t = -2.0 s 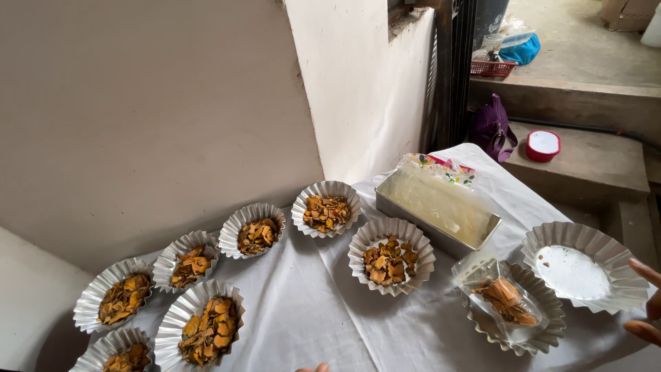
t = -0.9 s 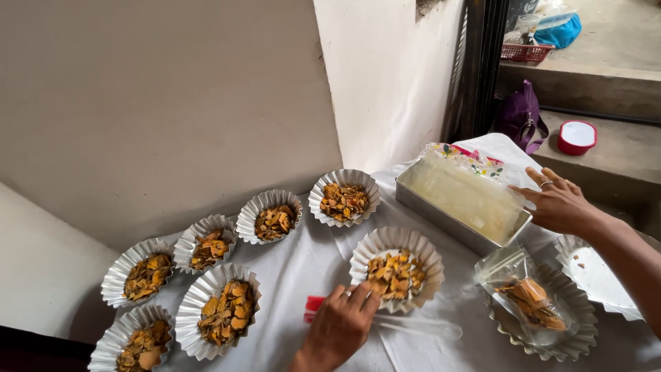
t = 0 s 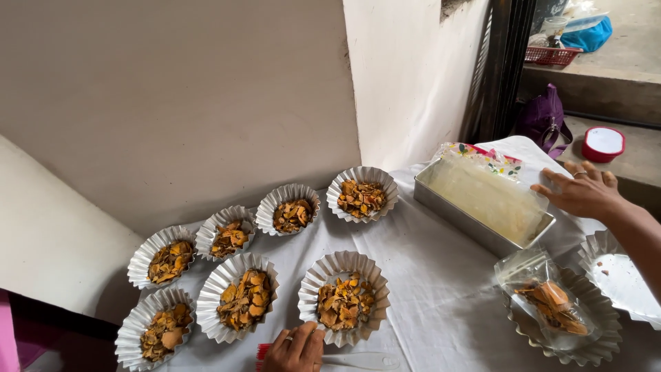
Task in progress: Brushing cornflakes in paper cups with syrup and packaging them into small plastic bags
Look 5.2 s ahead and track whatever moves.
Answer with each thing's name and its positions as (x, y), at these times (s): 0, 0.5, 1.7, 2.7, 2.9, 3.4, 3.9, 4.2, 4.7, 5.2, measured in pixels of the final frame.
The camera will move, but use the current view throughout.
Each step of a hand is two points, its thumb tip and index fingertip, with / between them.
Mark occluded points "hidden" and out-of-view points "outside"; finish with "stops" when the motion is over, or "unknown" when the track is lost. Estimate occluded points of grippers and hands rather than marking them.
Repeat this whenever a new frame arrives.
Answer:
red silicone brush with clear handle: (330, 360) (290, 354) (184, 261) (164, 275) (154, 304) stops
small clear plastic bag: hidden hidden hidden hidden hidden (476, 171) (351, 262) (353, 257) (358, 268) (357, 271)
left hand: (320, 335)/(321, 334) (328, 339)/(334, 330) (195, 270)/(180, 264) (158, 277)/(146, 276) (264, 278)/(255, 260) (383, 333)/(371, 310) (333, 285)/(318, 259) (339, 259)/(329, 233) (351, 281)/(346, 254) (339, 280)/(358, 253)
right hand: (531, 181)/(541, 165) (546, 201)/(557, 157) (365, 269)/(363, 258) (411, 239)/(407, 214) (452, 209)/(464, 195) (478, 179)/(482, 178) (382, 245)/(379, 243) (358, 277)/(368, 228) (347, 287)/(361, 236) (344, 292)/(356, 240)

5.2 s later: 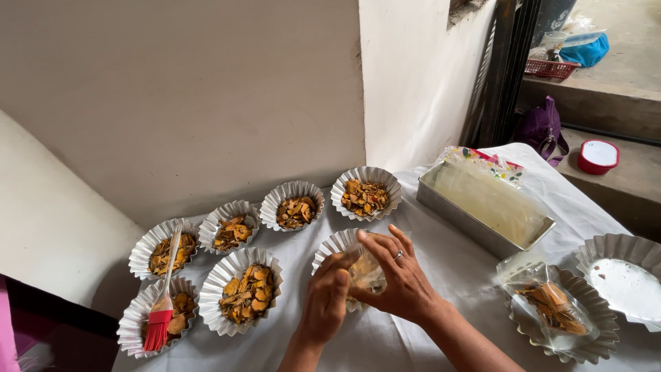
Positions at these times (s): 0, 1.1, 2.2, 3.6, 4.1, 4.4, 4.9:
small clear plastic bag: (362, 267) (369, 250) (373, 248) (372, 256) (367, 260) (372, 256) (402, 223)
left hand: (345, 273)/(363, 248) (352, 291)/(348, 269) (342, 264)/(339, 262) (346, 259)/(354, 245) (349, 257)/(341, 244) (359, 263)/(357, 242) (347, 253)/(344, 240)
right hand: (346, 287)/(361, 236) (359, 269)/(372, 220) (365, 268)/(376, 217) (358, 281)/(365, 228) (354, 289)/(360, 231) (357, 278)/(366, 227) (381, 245)/(406, 204)

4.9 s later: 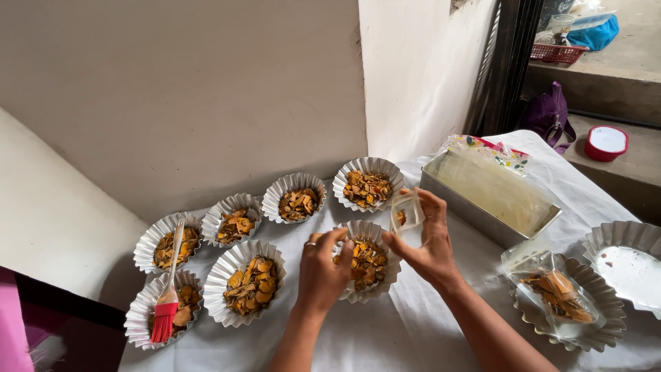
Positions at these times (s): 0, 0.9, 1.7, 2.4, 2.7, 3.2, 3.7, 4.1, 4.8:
small clear plastic bag: (406, 213) (390, 228) (379, 237) (375, 248) (372, 251) (372, 249) (372, 244) (375, 233) (371, 244)
bunch of orange-brown flakes: (364, 265) (366, 258) (367, 264) (352, 251) (347, 248) (355, 258) (358, 256) (365, 261) (365, 266)
left hand: (351, 244)/(347, 231) (357, 270)/(355, 255) (358, 260)/(354, 253) (360, 249)/(358, 246) (359, 247)/(346, 238) (361, 248)/(356, 240) (348, 254)/(342, 228) (374, 278)/(372, 257) (357, 273)/(354, 265)
right hand: (385, 235)/(410, 193) (384, 249)/(388, 201) (372, 257)/(381, 204) (377, 262)/(370, 218) (369, 266)/(364, 223) (364, 264)/(366, 220) (364, 261)/(373, 214) (366, 254)/(379, 208) (364, 261)/(369, 217)

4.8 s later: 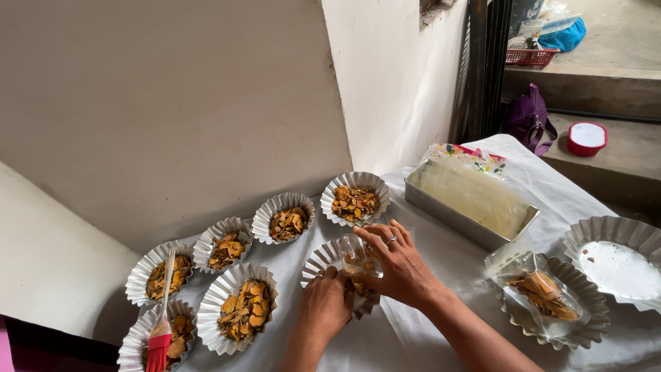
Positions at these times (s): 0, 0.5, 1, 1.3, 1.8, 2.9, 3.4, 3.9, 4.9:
small clear plastic bag: (360, 258) (363, 257) (365, 261) (365, 261) (391, 218) (385, 226) (377, 236) (369, 248) (365, 254)
bunch of orange-brown flakes: (356, 281) (357, 281) (335, 264) (345, 264) (352, 284) (352, 284) (351, 283) (329, 258) (348, 258)
left hand: (351, 289)/(347, 280) (347, 283)/(346, 282) (333, 259)/(338, 254) (343, 261)/(346, 247) (345, 265)/(345, 261) (342, 280)/(334, 270) (353, 288)/(349, 283) (339, 263)/(335, 263) (346, 274)/(342, 241)
right hand: (355, 276)/(356, 231) (361, 277)/(357, 231) (359, 277)/(358, 231) (355, 286)/(359, 231) (377, 239)/(400, 198) (373, 247)/(391, 204) (369, 257)/(379, 210) (364, 269)/(365, 222) (359, 275)/(360, 227)

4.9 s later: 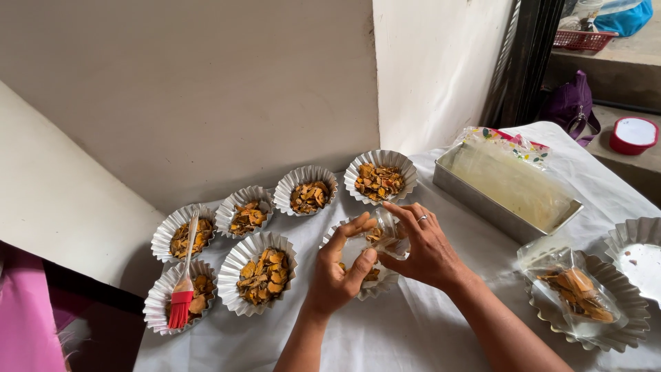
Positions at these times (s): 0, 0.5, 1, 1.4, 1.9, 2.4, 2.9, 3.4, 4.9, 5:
small clear plastic bag: (387, 234) (384, 240) (365, 214) (368, 215) (367, 218) (385, 229) (414, 202) (399, 212) (382, 236) (383, 232)
bunch of orange-brown flakes: (378, 234) (384, 238) (369, 216) (368, 221) (373, 220) (394, 228) (416, 210) (406, 218) (390, 233) (392, 231)
left hand: (370, 251)/(368, 218) (385, 255)/(386, 241) (349, 234)/(349, 223) (350, 234)/(348, 212) (356, 235)/(349, 234) (384, 251)/(377, 231) (352, 252)/(353, 236) (353, 279)/(348, 274) (357, 232)/(355, 218) (354, 232)/(352, 218)
right hand: (379, 254)/(385, 206) (379, 258)/(379, 213) (410, 210)/(401, 206) (409, 212)/(408, 220) (405, 211)/(403, 218) (378, 261)/(392, 197) (401, 221)/(432, 179) (390, 236)/(407, 182) (380, 259)/(379, 207) (383, 256)/(385, 201)

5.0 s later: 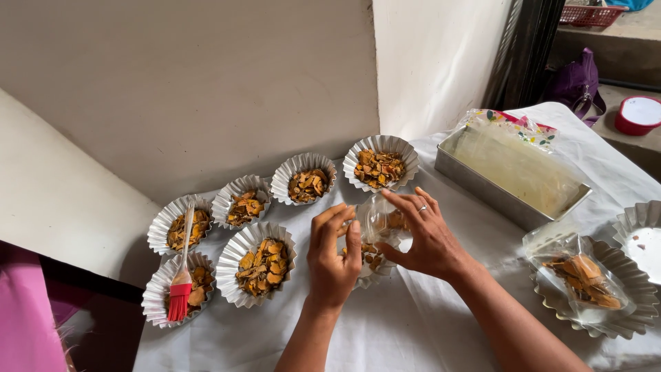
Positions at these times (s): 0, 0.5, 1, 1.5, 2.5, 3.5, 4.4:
small clear plastic bag: (383, 220) (402, 202) (398, 201) (392, 208) (378, 228) (403, 208) (416, 196)
bunch of orange-brown flakes: (393, 221) (405, 209) (409, 205) (404, 210) (388, 227) (403, 211) (416, 203)
left hand: (353, 222)/(351, 207) (377, 258)/(374, 248) (363, 258)/(359, 255) (361, 249)/(361, 248) (356, 219)/(349, 213) (378, 238)/(392, 219) (345, 259)/(352, 258)
right hand: (383, 245)/(385, 189) (390, 222)/(417, 164) (393, 227)/(410, 166) (393, 232)/(395, 178) (385, 248)/(373, 204) (382, 233)/(411, 166) (392, 212)/(422, 168)

